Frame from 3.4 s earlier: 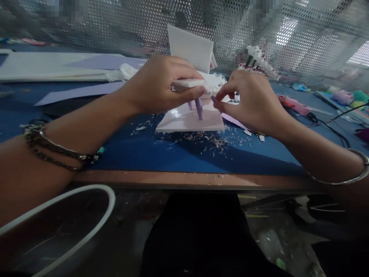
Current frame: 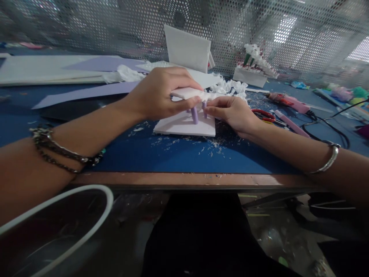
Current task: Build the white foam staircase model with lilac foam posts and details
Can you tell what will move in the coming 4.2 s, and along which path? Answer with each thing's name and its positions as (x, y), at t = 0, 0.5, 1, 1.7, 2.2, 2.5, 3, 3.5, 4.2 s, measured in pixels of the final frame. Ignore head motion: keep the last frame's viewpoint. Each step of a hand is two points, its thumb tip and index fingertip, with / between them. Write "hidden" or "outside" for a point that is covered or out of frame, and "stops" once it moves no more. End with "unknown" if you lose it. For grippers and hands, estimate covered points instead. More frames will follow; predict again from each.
white foam staircase model: (187, 115) (187, 116) (187, 117) (187, 117) (182, 112) (183, 109) (183, 108) (189, 104) (186, 97)
small lilac foam post: (205, 109) (205, 111) (204, 111) (204, 112) (197, 109) (198, 107) (199, 111) (203, 113) hidden
left hand: (199, 100)/(201, 93) (199, 103)/(202, 95) (197, 106)/(201, 96) (198, 107)/(202, 96) (187, 103)/(196, 92) (172, 65)/(195, 81) (166, 50)/(187, 82) (179, 82)/(188, 83) (166, 63)/(180, 68)
right hand: (202, 110)/(205, 112) (205, 114)/(206, 115) (205, 115)/(206, 116) (205, 114)/(206, 114) (218, 104)/(211, 92) (215, 111)/(196, 94) (217, 112)/(200, 101) (218, 112)/(209, 84) (221, 97)/(215, 75)

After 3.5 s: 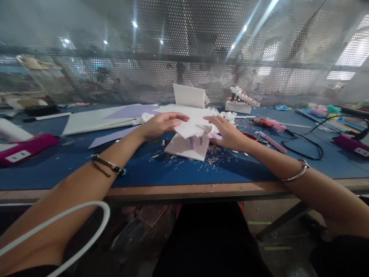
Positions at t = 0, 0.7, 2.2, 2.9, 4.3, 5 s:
white foam staircase model: (190, 135) (188, 130) (214, 133) (212, 129) (204, 124) (205, 125)
left hand: (183, 123)/(189, 121) (175, 112)/(184, 112) (198, 155)/(205, 111) (197, 135)/(203, 115) (194, 134)/(194, 106) (195, 135)/(196, 108)
right hand: (212, 138)/(203, 120) (212, 129)/(206, 116) (217, 134)/(215, 114) (216, 135)/(213, 119) (219, 135)/(212, 104) (220, 135)/(212, 106)

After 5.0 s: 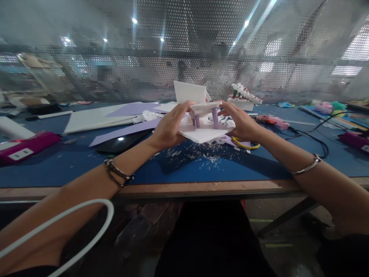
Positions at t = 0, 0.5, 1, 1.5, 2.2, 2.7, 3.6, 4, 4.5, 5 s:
white foam staircase model: (206, 122) (205, 121) (204, 120) (189, 94) (171, 90) (172, 89) (172, 90) (171, 87) (186, 97) (193, 102)
white foam block: hidden hidden hidden (201, 111) (194, 110) (204, 114) (201, 115) (204, 110) (206, 118) (209, 118)
left hand: (196, 132)/(197, 105) (197, 133)/(195, 100) (192, 126)/(190, 97) (185, 117)/(169, 86) (175, 107)/(169, 100) (176, 107)/(178, 98) (176, 107)/(178, 98) (182, 114)/(181, 109) (188, 117)/(187, 115) (195, 116)/(194, 119)
right hand: (221, 133)/(213, 103) (220, 130)/(215, 101) (224, 125)/(215, 112) (212, 138)/(212, 143) (222, 126)/(216, 122) (222, 119)/(221, 102) (223, 123)/(223, 121) (229, 109)/(225, 109) (217, 120)/(214, 111) (208, 126)/(210, 108)

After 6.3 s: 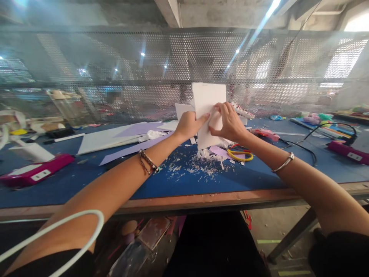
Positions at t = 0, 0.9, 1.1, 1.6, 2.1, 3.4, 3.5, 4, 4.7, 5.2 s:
white foam staircase model: (208, 111) (204, 96) (204, 96) (197, 93) (201, 79) (216, 120) (220, 121) (214, 144) (212, 94) (231, 97)
white foam block: (216, 119) (220, 102) (222, 104) (232, 94) (212, 129) stops
left hand: (209, 114)/(204, 121) (203, 99)/(201, 100) (202, 99)/(200, 101) (195, 95)/(194, 94) (197, 95)/(197, 92) (192, 124)/(197, 116) (195, 123)/(200, 116) (198, 124)/(209, 118) (194, 128)/(193, 117) (190, 128)/(189, 118)
right hand: (212, 126)/(212, 106) (220, 103)/(218, 105) (220, 103)/(221, 105) (229, 89)/(226, 91) (227, 84)/(219, 91) (234, 111)/(230, 115) (235, 110)/(233, 116) (226, 120)/(221, 121) (241, 99)/(237, 94) (253, 95)/(250, 92)

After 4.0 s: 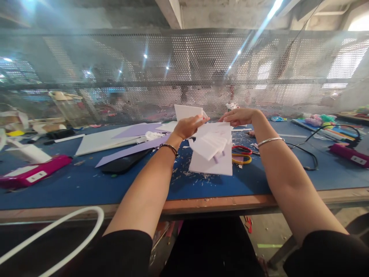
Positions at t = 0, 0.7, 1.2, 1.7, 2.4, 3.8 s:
white foam staircase model: (212, 146) (211, 96) (229, 99) (224, 107) (222, 112) (196, 116)
left hand: (197, 125)/(208, 119) (192, 129)/(192, 118) (189, 129)/(187, 119) (189, 129)/(187, 120) (189, 128)/(187, 122) (190, 99)/(195, 103)
right hand: (224, 122)/(219, 123) (240, 100)/(236, 95) (252, 97)/(249, 93) (246, 98)/(241, 95) (244, 106)/(238, 102) (221, 106)/(220, 95)

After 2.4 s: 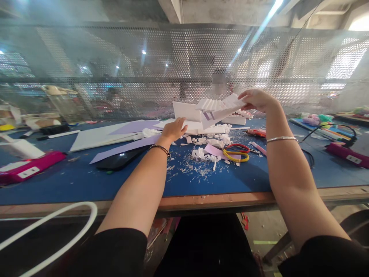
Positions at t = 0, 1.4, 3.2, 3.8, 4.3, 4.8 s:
white foam staircase model: (220, 110) (194, 113) (183, 109) (183, 107) (186, 107) (187, 108)
flower-decorated staircase model: (238, 117) (238, 117) (234, 113) (232, 104) (234, 104) (236, 105)
left hand: (187, 126)/(185, 120) (188, 96)/(193, 100) (167, 98)/(168, 101) (167, 94)/(167, 98) (168, 95)/(169, 99) (169, 97)/(170, 100)
right hand: (243, 104)/(237, 100) (220, 103)/(219, 93) (231, 114)/(234, 112) (229, 103)/(232, 100) unknown

